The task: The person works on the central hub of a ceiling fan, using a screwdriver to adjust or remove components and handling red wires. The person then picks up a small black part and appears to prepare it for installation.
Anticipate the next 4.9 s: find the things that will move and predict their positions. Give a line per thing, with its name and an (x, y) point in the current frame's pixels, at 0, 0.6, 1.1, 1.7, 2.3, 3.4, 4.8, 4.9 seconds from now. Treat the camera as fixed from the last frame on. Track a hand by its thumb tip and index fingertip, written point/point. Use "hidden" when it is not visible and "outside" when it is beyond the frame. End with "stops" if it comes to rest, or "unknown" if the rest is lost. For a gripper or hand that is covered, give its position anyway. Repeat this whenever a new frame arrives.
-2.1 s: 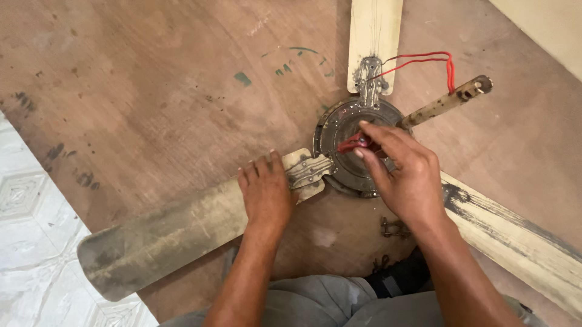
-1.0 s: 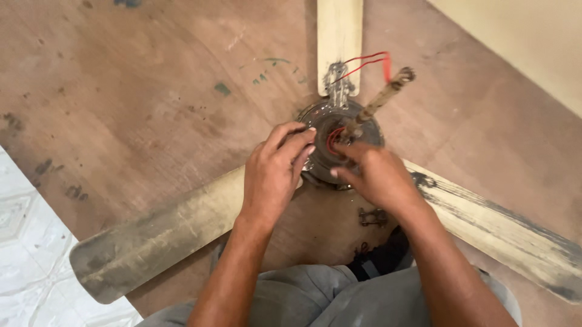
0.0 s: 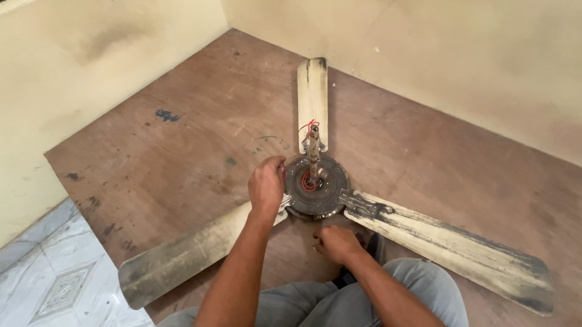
red-handled screwdriver: hidden (281, 174) (274, 160) (274, 156) (277, 151) (282, 154) stops
left hand: (281, 164)/(282, 157) (278, 167)/(277, 157) (279, 163)/(275, 152) (279, 158)/(275, 148) (278, 155)/(276, 144) (288, 163)/(270, 134) stops
right hand: (315, 249)/(316, 237) (309, 241)/(310, 230) (323, 146)/(333, 113) (317, 137)/(318, 106) (314, 137)/(317, 102) (289, 161)/(281, 144) (289, 161)/(284, 147) (290, 160)/(285, 147)

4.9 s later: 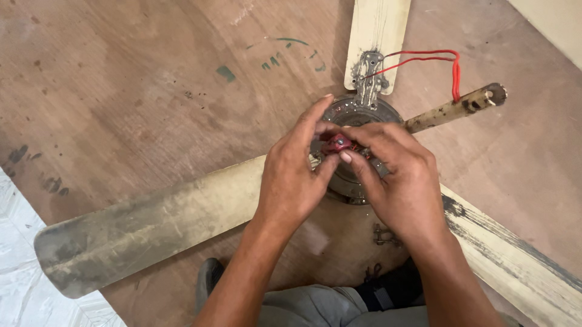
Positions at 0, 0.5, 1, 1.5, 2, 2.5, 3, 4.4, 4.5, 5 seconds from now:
left hand: (342, 159)/(328, 95) (337, 157)/(330, 94) (341, 159)/(330, 95) (337, 157)/(333, 98) (338, 150)/(342, 128) (343, 153)/(343, 133) (338, 148)/(336, 128) (321, 143)/(329, 126) (328, 147)/(332, 125) (323, 143)/(333, 124)
right hand: (349, 156)/(348, 129) (350, 157)/(349, 131) (350, 157)/(347, 130) (348, 157)/(348, 133) (465, 166)/(505, 135) (430, 128)/(495, 77) (413, 137)/(483, 82) (401, 144)/(479, 83) stops

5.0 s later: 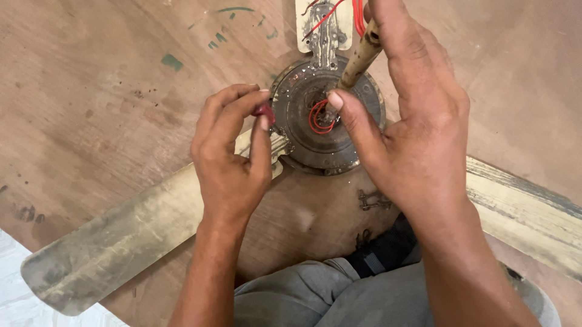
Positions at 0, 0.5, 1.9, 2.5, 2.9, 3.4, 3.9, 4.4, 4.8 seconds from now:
left hand: (261, 117)/(262, 93) (270, 118)/(256, 92) (259, 117)/(261, 103) (260, 119)/(253, 104) (267, 117)/(259, 102) (259, 117)/(252, 111) (266, 118)/(262, 106) (258, 120)/(260, 95) (276, 121)/(253, 104)
right hand: (334, 98)/(383, 7) (335, 96)/(381, 21) (342, 103)/(379, 33) (339, 100)/(377, 32) (339, 101)/(376, 33) (344, 103)/(376, 34) (343, 103)/(380, 30) (344, 106)/(381, 29) (347, 106)/(381, 29)

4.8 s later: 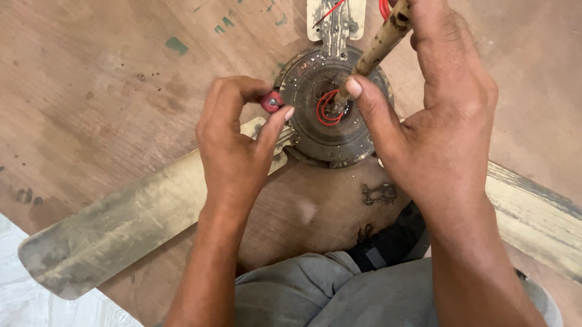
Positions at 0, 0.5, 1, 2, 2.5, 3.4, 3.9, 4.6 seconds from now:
red-handled screwdriver: (272, 102) (273, 107) (281, 107) (288, 100) (283, 102) (288, 108) (291, 106) (286, 103)
left hand: (287, 108)/(265, 88) (285, 114)/(278, 71) (291, 115)/(278, 76) (289, 114)/(284, 87) (292, 115)/(285, 79) (293, 120)/(277, 95) (296, 119)/(286, 94) (290, 119)/(275, 82)
right hand: (365, 94)/(415, 10) (345, 107)/(346, 57) (281, 121)/(278, 91) (304, 114)/(278, 80) (310, 112)/(281, 81) (295, 119)/(275, 92) (292, 117)/(279, 89) (298, 117)/(283, 85)

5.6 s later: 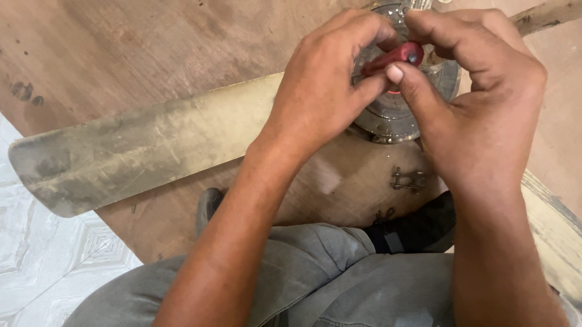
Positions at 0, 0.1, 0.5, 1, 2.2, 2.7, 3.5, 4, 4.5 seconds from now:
red-handled screwdriver: (396, 58) (397, 57) (397, 52) (401, 47) (390, 54) (392, 40) (386, 40) (386, 38) (389, 29)
left hand: (390, 71)/(389, 42) (393, 74)/(386, 45) (394, 68)/(395, 41) (390, 65)/(401, 34) (400, 74)/(387, 42) (394, 58)/outside (391, 50)/(398, 16) (393, 50)/(393, 24) (388, 37)/(399, 18)
right hand: (401, 75)/(414, 29) (409, 75)/(414, 28) (405, 75)/(416, 31) (413, 75)/(416, 34) (401, 73)/(402, 40) (405, 73)/(416, 30) (544, 21)/(543, 9) (556, 22)/(556, 14) (524, 54)/(574, 17)

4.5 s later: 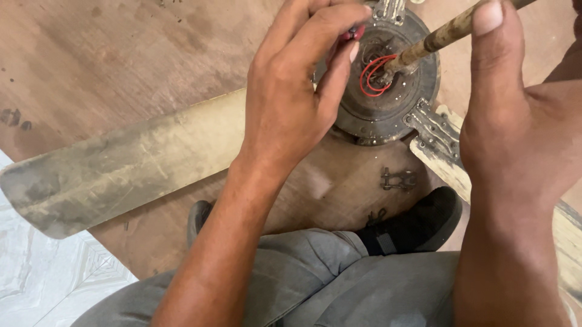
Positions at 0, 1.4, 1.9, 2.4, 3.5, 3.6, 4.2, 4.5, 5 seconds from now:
red-handled screwdriver: (351, 35) (345, 38) (348, 37) (350, 41) (343, 43) (343, 44) (351, 42) (352, 50) hidden
left hand: (352, 43)/(358, 24) (347, 47)/(356, 21) (355, 47)/(356, 22) (359, 55)/(361, 19) (348, 53)/(359, 23) (350, 54)/(359, 23) (359, 54)/(365, 28) (358, 57)/(370, 25) (367, 82)/(379, 56)
right hand: (487, 52)/(536, 11) (482, 67)/(512, 27) (484, 67)/(519, 23) (483, 63)/(515, 21) (477, 69)/(527, 13) (475, 71)/(533, 14) (486, 68)/outside (525, 50)/outside (388, 177)/(413, 133)

